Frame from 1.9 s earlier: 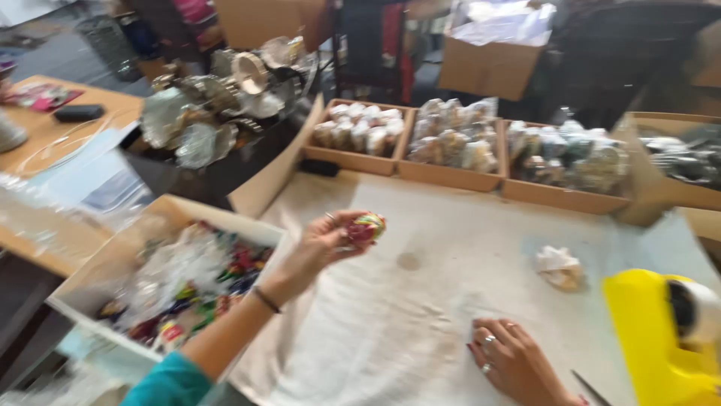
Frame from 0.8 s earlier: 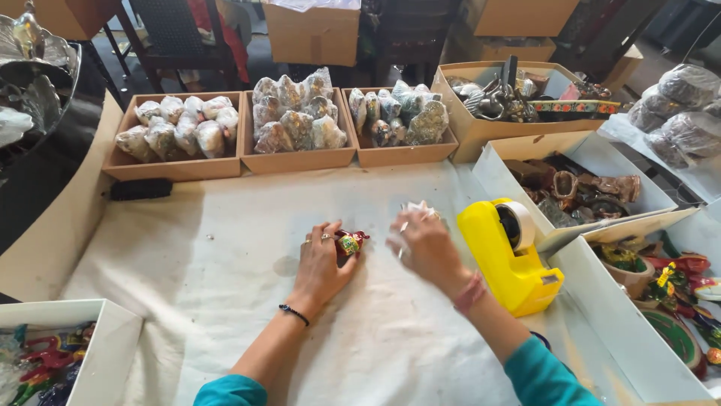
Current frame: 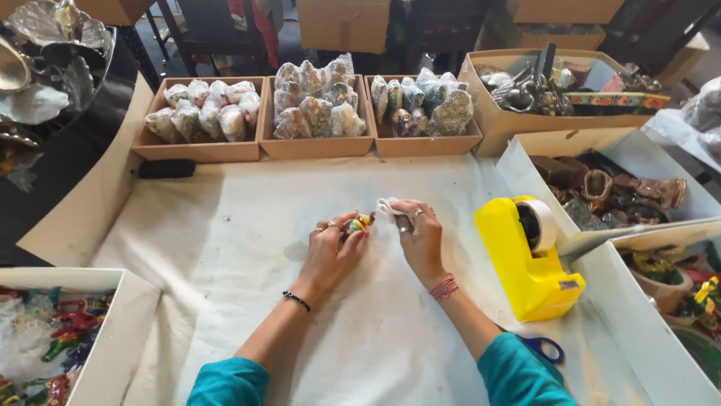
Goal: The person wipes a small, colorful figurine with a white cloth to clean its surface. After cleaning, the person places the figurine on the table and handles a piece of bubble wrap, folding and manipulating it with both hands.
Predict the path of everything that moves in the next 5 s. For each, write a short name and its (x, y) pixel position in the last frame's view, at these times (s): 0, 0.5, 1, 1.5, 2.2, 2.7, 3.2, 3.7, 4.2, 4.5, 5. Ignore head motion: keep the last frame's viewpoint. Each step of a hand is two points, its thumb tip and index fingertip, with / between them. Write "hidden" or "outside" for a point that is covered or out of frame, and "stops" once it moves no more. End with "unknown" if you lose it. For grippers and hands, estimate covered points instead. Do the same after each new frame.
small colorful elephant figurine: (357, 224) (354, 229) (356, 226) (345, 239) (345, 237) (347, 234) (348, 235) (348, 235) (347, 239) (348, 238) (358, 230)
small white cloth: (392, 209) (368, 212) (357, 228) (361, 224) (358, 220) (357, 222) (360, 222) (359, 222) (362, 220) (362, 222) (378, 220)
right hand: (399, 218)/(393, 206) (380, 236)/(364, 220) (365, 252)/(352, 245) (383, 239)/(362, 222) (374, 247)/(358, 232) (370, 246)/(345, 235) (378, 244)/(354, 228) (378, 238)/(358, 221) (384, 236)/(365, 214) (381, 242)/(360, 225) (388, 226)/(379, 208)

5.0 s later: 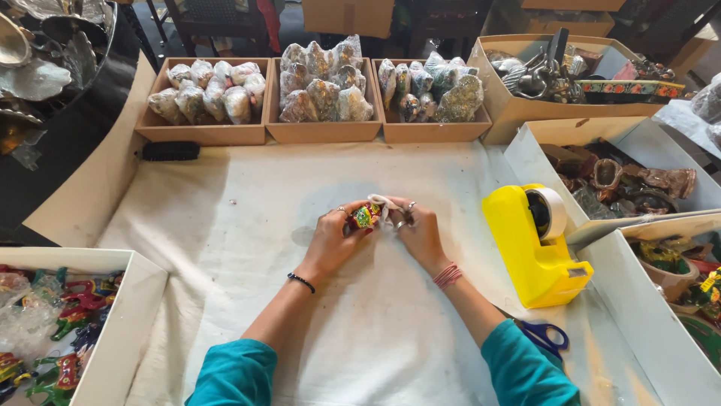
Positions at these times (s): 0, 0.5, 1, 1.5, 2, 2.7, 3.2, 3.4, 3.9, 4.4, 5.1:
small white cloth: (383, 208) (378, 207) (383, 211) (385, 210) (382, 210) (385, 210) (382, 205) (375, 207) (380, 226) (374, 206) (385, 218)
right hand: (394, 213)/(385, 195) (388, 212)/(385, 203) (391, 208)/(387, 207) (390, 207)/(387, 210) (394, 210)/(383, 211) (390, 209)/(385, 211) (391, 207)/(395, 199) (381, 218)/(385, 211) (382, 227)/(377, 212) (384, 222)/(378, 205) (385, 214)/(379, 208)

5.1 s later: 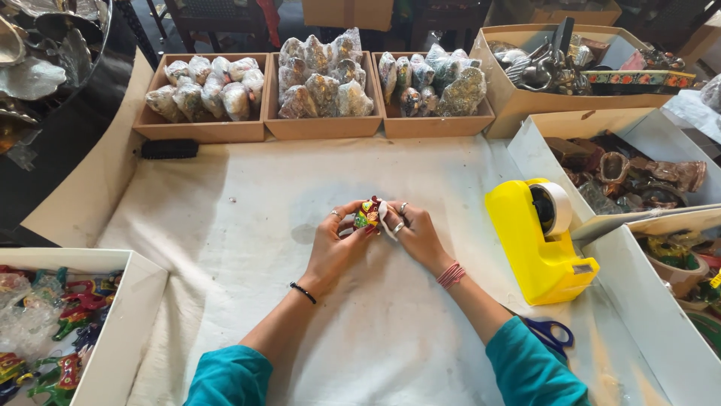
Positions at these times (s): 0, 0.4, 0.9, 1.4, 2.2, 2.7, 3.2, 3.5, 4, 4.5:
left hand: (370, 227)/(367, 204) (365, 225)/(360, 204) (355, 216)/(352, 200) (360, 219)/(359, 203) (363, 221)/(362, 205) (360, 219)/(361, 204) (353, 216)/(357, 202) (358, 218)/(360, 204) stops

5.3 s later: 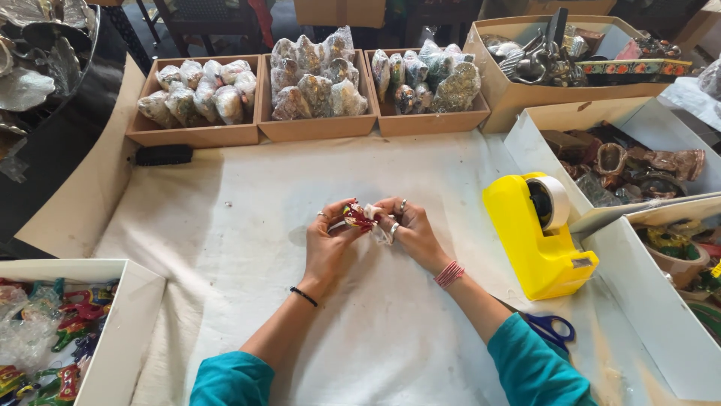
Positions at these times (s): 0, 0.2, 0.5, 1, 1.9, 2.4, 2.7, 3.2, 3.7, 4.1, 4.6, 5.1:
small colorful elephant figurine: (356, 214) (358, 215) (360, 216) (355, 218) (360, 225) (355, 224) (344, 216) (347, 220) (339, 217) (337, 212) (350, 217) (360, 215)
small white cloth: (377, 222) (380, 221) (385, 209) (372, 220) (375, 213) (364, 214) (362, 213) (365, 213) (358, 211) (350, 217) (374, 227) (385, 217)
left hand: (365, 227)/(356, 202) (366, 226)/(356, 201) (369, 227)/(358, 203) (366, 230)/(358, 199) (371, 239)/(353, 191) (370, 236)/(367, 204) (358, 226)/(350, 196) (335, 211)/(351, 204) (331, 209)/(346, 204) (335, 210)/(350, 210) (336, 210)/(347, 198) (352, 218)/(353, 204)
right hand: (380, 214)/(374, 212) (380, 217)/(374, 213) (391, 205)/(391, 198) (374, 225)/(376, 218) (378, 217)/(382, 214) (370, 226)/(367, 217) (372, 225)/(365, 216) (386, 233)/(360, 211) (380, 238)/(358, 215) (360, 244)/(343, 223) (373, 222)/(365, 210) (384, 209)/(379, 205)

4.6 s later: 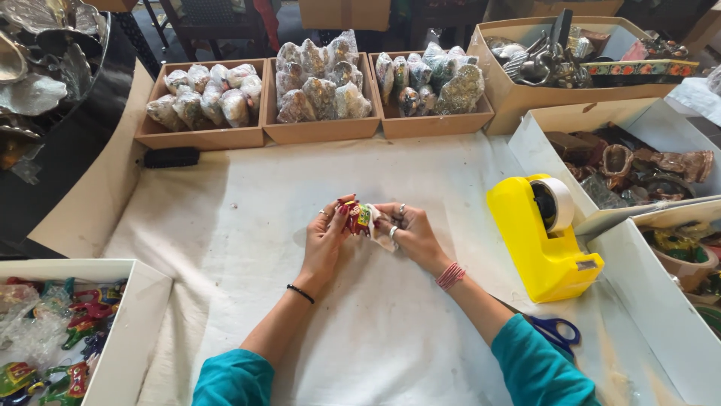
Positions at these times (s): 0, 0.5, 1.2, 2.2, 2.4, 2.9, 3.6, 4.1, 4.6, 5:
small colorful elephant figurine: (355, 215) (365, 214) (372, 217) (367, 217) (367, 210) (357, 202) (357, 210) (356, 210) (363, 213) (363, 212)
small white cloth: (379, 226) (390, 215) (394, 211) (391, 211) (395, 208) (377, 209) (383, 218) (374, 215) (386, 220) (381, 224)
left hand: (341, 208)/(352, 197) (357, 216)/(358, 202) (364, 220)/(364, 209) (359, 216)/(359, 209) (357, 214)/(356, 205) (349, 209)/(349, 193) (358, 217)/(354, 196) (356, 216)/(352, 200) (359, 218)/(358, 203) (365, 220)/(363, 203)
right hand: (378, 221)/(370, 209) (388, 208)/(384, 204) (394, 205)/(389, 206) (388, 210)/(389, 209) (389, 214)/(396, 198) (381, 216)/(375, 205) (382, 221)/(375, 213) (381, 223)/(374, 213) (394, 212)/(387, 207) (389, 213)/(386, 208)

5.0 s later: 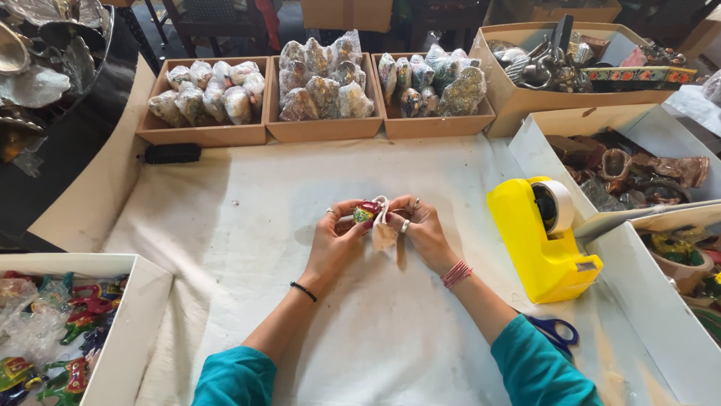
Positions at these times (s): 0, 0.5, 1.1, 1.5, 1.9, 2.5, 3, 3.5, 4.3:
small white cloth: (383, 226) (385, 226) (380, 215) (390, 218) (400, 222) (387, 216) (395, 229) (400, 220) (390, 224)
left hand: (367, 221)/(365, 205) (354, 213)/(352, 200) (367, 223)/(363, 208) (372, 226)/(369, 212) (366, 223)/(361, 205) (369, 222)/(361, 204) stops
right hand: (390, 215)/(388, 209) (390, 211)/(386, 208) (397, 208)/(388, 207) (391, 214)/(386, 212) (409, 197)/(406, 197) (401, 211)/(396, 189) (391, 213)/(384, 208) (401, 203)/(395, 205) (394, 207)/(386, 214)

